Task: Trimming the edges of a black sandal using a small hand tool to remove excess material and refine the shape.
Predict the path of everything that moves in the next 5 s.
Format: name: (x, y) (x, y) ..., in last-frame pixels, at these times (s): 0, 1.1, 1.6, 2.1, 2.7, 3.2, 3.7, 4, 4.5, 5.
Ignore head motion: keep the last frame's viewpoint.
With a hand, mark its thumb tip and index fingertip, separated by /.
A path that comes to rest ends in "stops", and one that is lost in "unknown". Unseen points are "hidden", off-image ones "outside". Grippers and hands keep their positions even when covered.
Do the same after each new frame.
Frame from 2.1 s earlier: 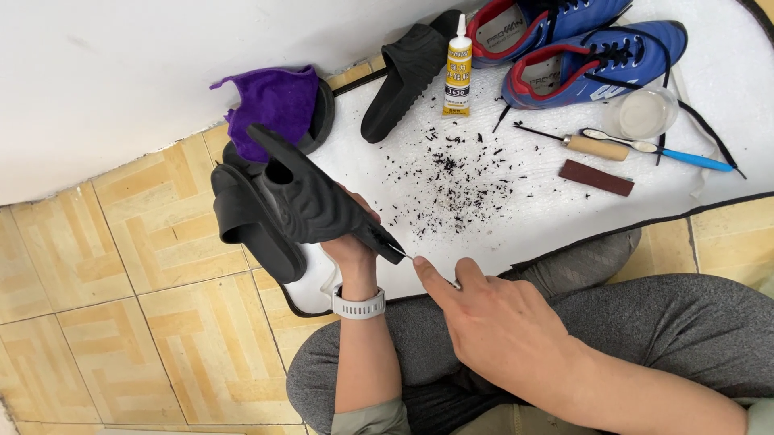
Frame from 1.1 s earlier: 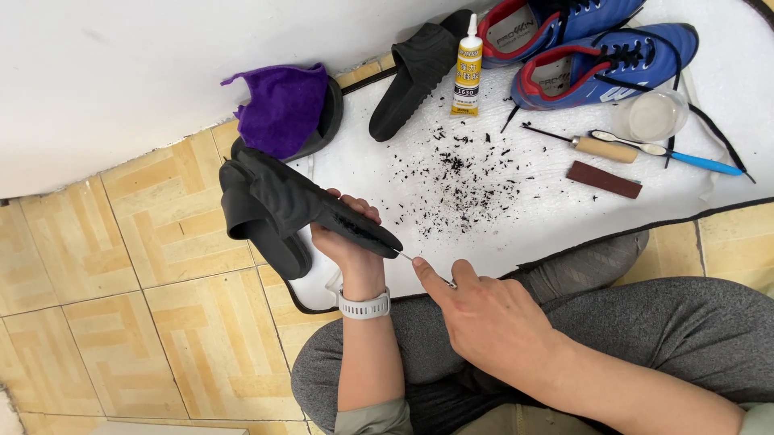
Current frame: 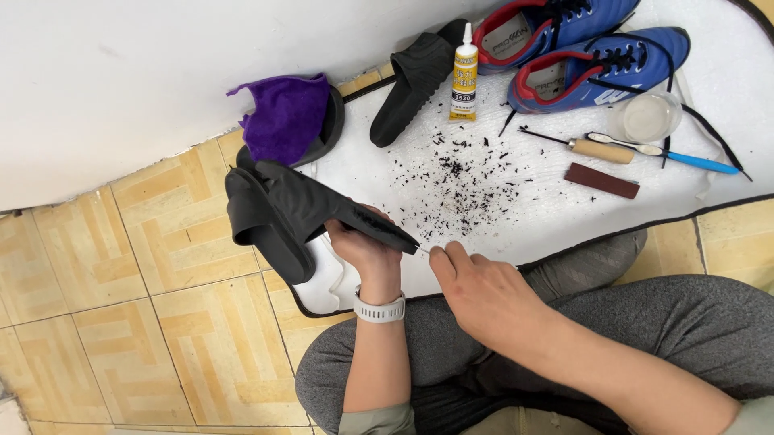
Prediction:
black slide sandal with ridged strap: (324, 207) (366, 201) (365, 205) (348, 193) (334, 192) (331, 199) (311, 202) stops
wooden-handled trimming tool with long silver shaft: (466, 268) (499, 249) (500, 248) (498, 258) (475, 266) (471, 264) (468, 257) (463, 273) (465, 265) (467, 258)
left hand: (334, 211)/(351, 208) (374, 192)/(382, 187) (381, 196)/(376, 200) (354, 203)/(358, 169) (358, 203)/(346, 158) (356, 202)/(336, 164) (328, 202)/(315, 176) (332, 201)/(320, 175) (339, 205)/(315, 173) (332, 210)/(318, 175)
right hand: (465, 276)/(435, 250) (458, 240)/(448, 249) (465, 244)/(449, 251) (465, 248)/(443, 262) (453, 255)/(451, 254) (452, 252)/(442, 259) (459, 257)/(448, 264) (433, 260)/(425, 266) (434, 254)/(430, 265) (436, 245)/(429, 243)

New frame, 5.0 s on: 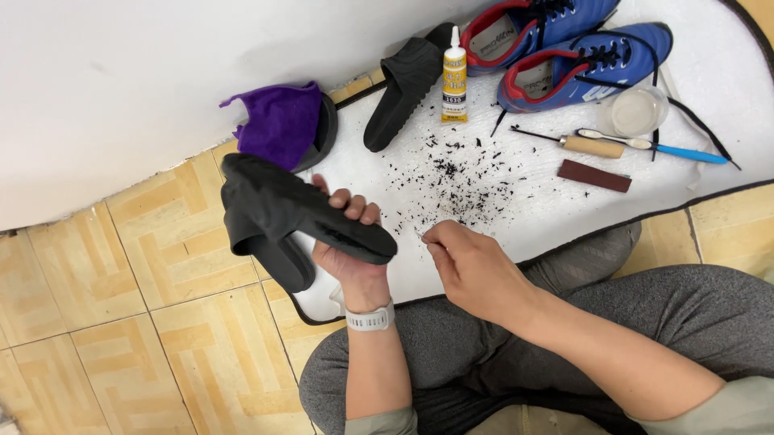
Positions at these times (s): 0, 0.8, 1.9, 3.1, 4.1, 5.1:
black slide sandal with ridged strap: (306, 210) (361, 188) (348, 209) (339, 217) (430, 196) (428, 197)
wooden-handled trimming tool with long silver shaft: (466, 259) (476, 241) (517, 247) (500, 249) (497, 209) (505, 171)
left hand: (330, 217)/(315, 184) (402, 225)/(382, 197) (398, 220)/(377, 206) (398, 221)/(362, 215) (416, 205)/(443, 190) (419, 237)/(402, 178)
right hand: (435, 247)/(428, 246) (435, 244)/(427, 227) (458, 235)/(464, 252) (458, 242)/(441, 238) (457, 210)/(470, 175) (466, 183)/(478, 144)

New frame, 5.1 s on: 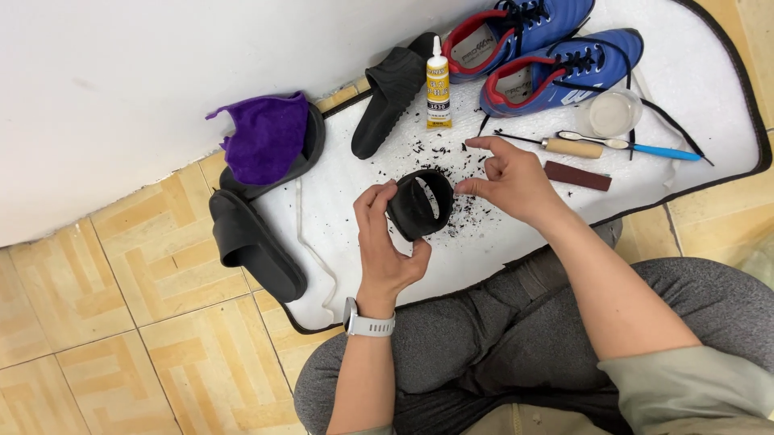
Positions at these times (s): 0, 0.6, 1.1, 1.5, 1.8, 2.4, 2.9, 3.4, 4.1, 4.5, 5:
black slide sandal with ridged strap: (420, 204) (416, 203) (420, 231) (431, 236) (433, 242) (433, 230) (436, 228) (437, 226) (418, 217) (430, 217) (434, 215)
wooden-handled trimming tool with long silver shaft: (493, 176) (480, 174) (463, 242) (467, 240) (464, 236) (460, 257) (461, 251) (464, 251) (435, 242) (443, 238) (444, 231)
left hand: (412, 244)/(393, 186) (410, 230)/(383, 183) (419, 237)/(378, 184) (417, 235)/(395, 182) (417, 234)/(393, 179) (410, 228)/(377, 179) (423, 229)/(393, 182) (433, 228)/(401, 185) (398, 219)/(369, 186) (428, 226)/(406, 186) (438, 227)/(415, 190)
right hand: (455, 189)/(466, 150) (470, 170)/(460, 173) (428, 239)/(423, 228) (434, 231)/(437, 233) (435, 230)/(433, 217) (451, 253)/(451, 263) (456, 246)/(451, 253) (457, 243)/(453, 247) (437, 255)/(441, 241) (440, 249)/(450, 238) (440, 240)/(453, 228)

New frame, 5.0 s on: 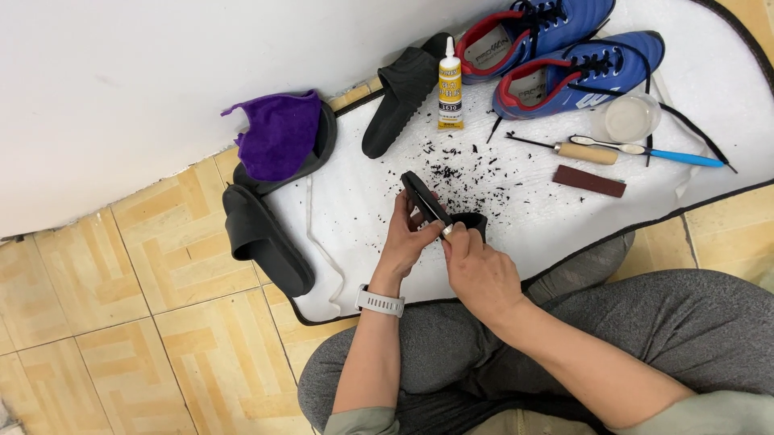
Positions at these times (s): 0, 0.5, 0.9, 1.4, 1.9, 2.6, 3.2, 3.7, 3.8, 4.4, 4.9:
black slide sandal with ridged strap: (440, 215) (447, 214) (446, 210) (447, 208) (441, 214) (429, 213) (437, 231) (423, 217) (423, 216) (442, 226) (443, 222)
wooden-handled trimming tool with long silver shaft: (449, 232) (449, 228) (443, 225) (443, 222) (482, 199) (443, 224) (451, 222) (441, 230) (443, 228) (469, 239) (467, 256)
left hand: (443, 227)/(422, 189) (444, 232)/(428, 189) (452, 232)/(428, 187) (459, 239)/(427, 187) (452, 240)/(420, 187) (429, 244)/(415, 186) (435, 238)/(417, 189) (425, 237)/(414, 197) (424, 236)/(413, 195) (435, 237)/(408, 186) (429, 230)/(410, 193)
right hand: (444, 240)/(458, 229) (443, 238)/(458, 231) (440, 237)/(456, 238) (441, 234)/(454, 232) (489, 205)/(485, 204) (429, 225)/(431, 209) (436, 230)/(437, 214) (437, 234)/(429, 212) (438, 231)/(428, 209) (469, 248)/(467, 234) (462, 263)/(473, 260)

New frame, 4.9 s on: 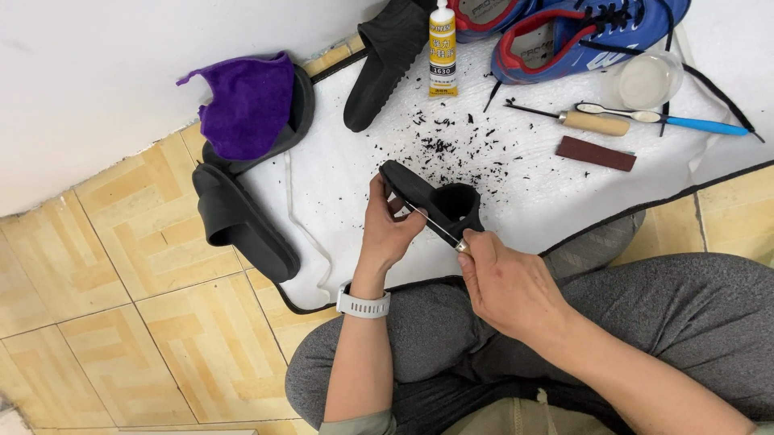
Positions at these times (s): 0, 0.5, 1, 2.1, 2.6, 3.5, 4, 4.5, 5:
black slide sandal with ridged strap: (435, 205) (437, 206) (444, 205) (417, 186) (435, 196) (443, 223) (448, 221) (442, 210) (428, 190)
wooden-handled trimming tool with long silver shaft: (462, 247) (456, 244) (454, 242) (506, 256) (452, 215) (454, 207) (456, 203) (465, 177) (462, 240)
left hand: (421, 215)/(399, 173) (429, 218)/(402, 178) (432, 221)/(406, 188) (414, 201)/(378, 176) (446, 230)/(403, 169) (448, 240)/(440, 186) (446, 238)/(440, 189) (425, 220)/(411, 166) (415, 205)/(381, 151)
right hand: (457, 255)/(469, 249) (453, 253)/(462, 242) (453, 249)/(461, 237) (514, 257)/(516, 257) (440, 221)/(436, 196) (453, 242)/(428, 179) (458, 238)/(432, 187) (474, 200)/(458, 174) (458, 247)/(463, 241)

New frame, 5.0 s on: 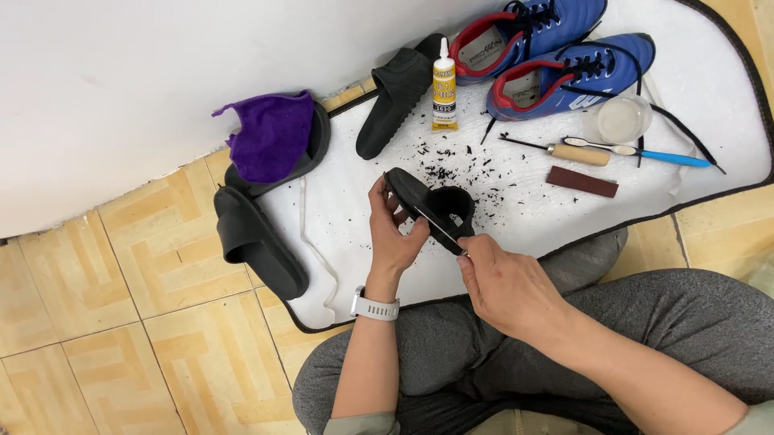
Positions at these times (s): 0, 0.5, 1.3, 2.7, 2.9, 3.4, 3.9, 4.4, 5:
black slide sandal with ridged strap: (433, 210) (435, 210) (448, 214) (435, 217) (435, 215) (431, 215) (426, 211) (433, 211) (429, 220)
wooden-handled trimming tool with long silver shaft: (464, 253) (456, 250) (456, 245) (458, 254) (459, 249) (456, 243) (453, 251) (486, 243) (512, 247)
left hand: (421, 224)/(392, 175) (426, 226)/(396, 176) (441, 232)/(407, 187) (451, 229)/(428, 201) (450, 230)/(429, 201) (456, 231)/(430, 203) (458, 222)/(416, 194) (442, 242)/(418, 185) (428, 251)/(427, 192)
right hand: (461, 259)/(465, 254) (456, 257)/(461, 266) (458, 258)/(461, 269) (460, 264)/(449, 245) (460, 260)/(454, 250) (459, 253)/(452, 250) (457, 257)/(451, 242) (487, 252)/(498, 261) (522, 246)/(515, 260)

